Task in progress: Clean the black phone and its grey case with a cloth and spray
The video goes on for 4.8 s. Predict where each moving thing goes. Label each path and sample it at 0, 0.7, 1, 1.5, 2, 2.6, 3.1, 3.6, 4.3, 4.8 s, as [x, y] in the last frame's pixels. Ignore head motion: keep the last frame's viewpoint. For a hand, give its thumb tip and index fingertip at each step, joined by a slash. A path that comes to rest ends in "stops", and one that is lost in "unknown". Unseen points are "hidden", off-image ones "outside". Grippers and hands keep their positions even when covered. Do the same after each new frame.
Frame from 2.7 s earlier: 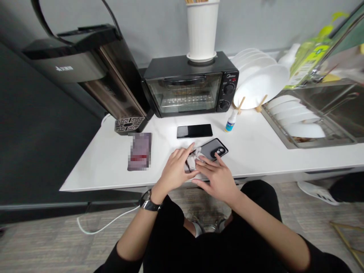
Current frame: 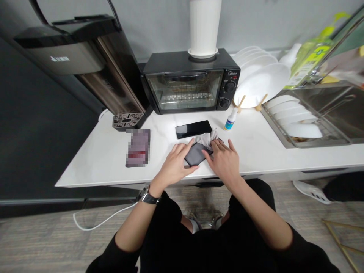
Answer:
light grey cleaning cloth: [208, 140] [202, 157] [211, 146] [190, 159] [212, 148] [191, 159] [215, 146] [195, 159] [202, 146] [212, 151]
right hand: [203, 150]/[209, 143] [205, 169]/[204, 159] [209, 163]/[214, 145] [179, 180]/[186, 161] [212, 161]/[216, 145] [186, 179]/[187, 164] [209, 158]/[214, 145] [195, 177]/[192, 166] [186, 169]/[199, 150] [212, 167]/[211, 153]

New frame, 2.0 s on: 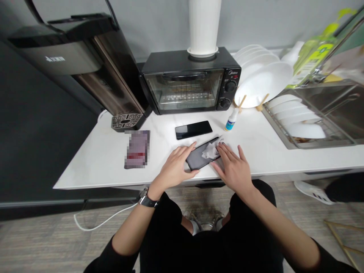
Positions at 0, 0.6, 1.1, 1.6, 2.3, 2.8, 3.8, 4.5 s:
light grey cleaning cloth: [213, 149] [191, 161] [215, 147] [195, 161] [202, 147] [212, 153] [210, 155] [191, 159]
right hand: [212, 163]/[216, 146] [186, 181]/[187, 166] [209, 159]/[215, 146] [195, 180]/[192, 168] [185, 171]/[199, 151] [212, 169]/[211, 155] [208, 173]/[209, 156] [178, 191]/[187, 165]

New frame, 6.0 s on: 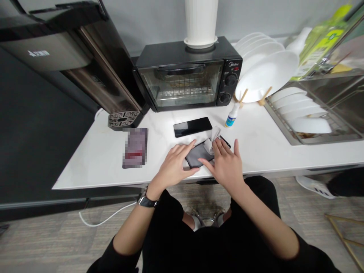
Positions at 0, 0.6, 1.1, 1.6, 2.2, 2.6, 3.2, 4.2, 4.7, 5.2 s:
light grey cleaning cloth: [212, 142] [191, 155] [208, 139] [197, 158] [205, 139] [196, 158] [188, 158] [188, 159] [219, 142] [189, 162]
left hand: [200, 169]/[198, 140] [197, 167]/[195, 140] [198, 168]/[198, 140] [199, 170]/[196, 141] [197, 169]/[198, 141] [198, 170]/[196, 143] [193, 165]/[196, 141] [193, 166]/[196, 143] [199, 170]/[197, 143] [194, 169]/[196, 142]
right hand: [199, 158]/[212, 141] [188, 177]/[190, 159] [194, 158]/[206, 142] [194, 180]/[196, 161] [186, 165]/[202, 146] [193, 182]/[196, 161] [171, 188]/[183, 159] [170, 186]/[181, 162] [216, 155]/[217, 143] [173, 193]/[183, 163]

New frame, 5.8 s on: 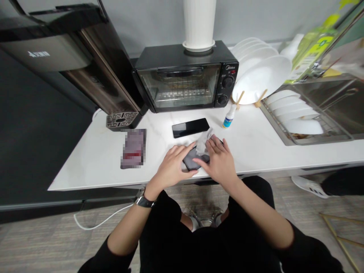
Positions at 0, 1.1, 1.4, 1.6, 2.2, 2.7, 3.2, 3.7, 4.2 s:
light grey cleaning cloth: [204, 142] [201, 142] [192, 159] [211, 149] [198, 146] [223, 144] [214, 146] [191, 155] [219, 145]
right hand: [194, 158]/[205, 141] [182, 168]/[197, 146] [187, 186]/[189, 163] [211, 167]/[211, 151] [183, 175]/[195, 149] [212, 166]/[217, 145] [210, 168]/[213, 149] [175, 191]/[184, 157] [210, 172]/[216, 147]

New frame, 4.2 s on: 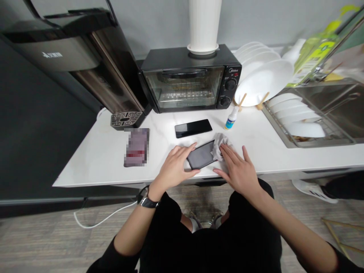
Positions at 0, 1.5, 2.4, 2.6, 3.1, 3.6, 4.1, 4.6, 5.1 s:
light grey cleaning cloth: [220, 146] [193, 157] [194, 157] [213, 148] [193, 157] [217, 147] [193, 156] [215, 146] [200, 152]
right hand: [212, 172]/[218, 148] [172, 191]/[184, 163] [183, 183]/[187, 166] [209, 166]/[209, 153] [174, 183]/[185, 160] [215, 160]/[215, 146] [179, 179]/[183, 160] [203, 165]/[210, 147] [193, 168]/[193, 153]

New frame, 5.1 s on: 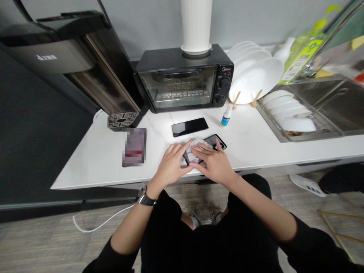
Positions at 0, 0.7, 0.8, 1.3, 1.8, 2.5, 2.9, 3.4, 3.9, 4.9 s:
light grey cleaning cloth: [197, 149] [193, 155] [199, 152] [190, 154] [215, 140] [209, 144] [210, 144] [208, 147] [191, 157] [197, 157]
right hand: [191, 165]/[191, 151] [183, 178]/[185, 159] [196, 170]/[196, 155] [173, 183]/[182, 158] [210, 155]/[210, 140] [204, 163]/[203, 146] [196, 174]/[202, 147] [203, 168]/[202, 150] [176, 191]/[186, 163] [191, 177]/[191, 162]

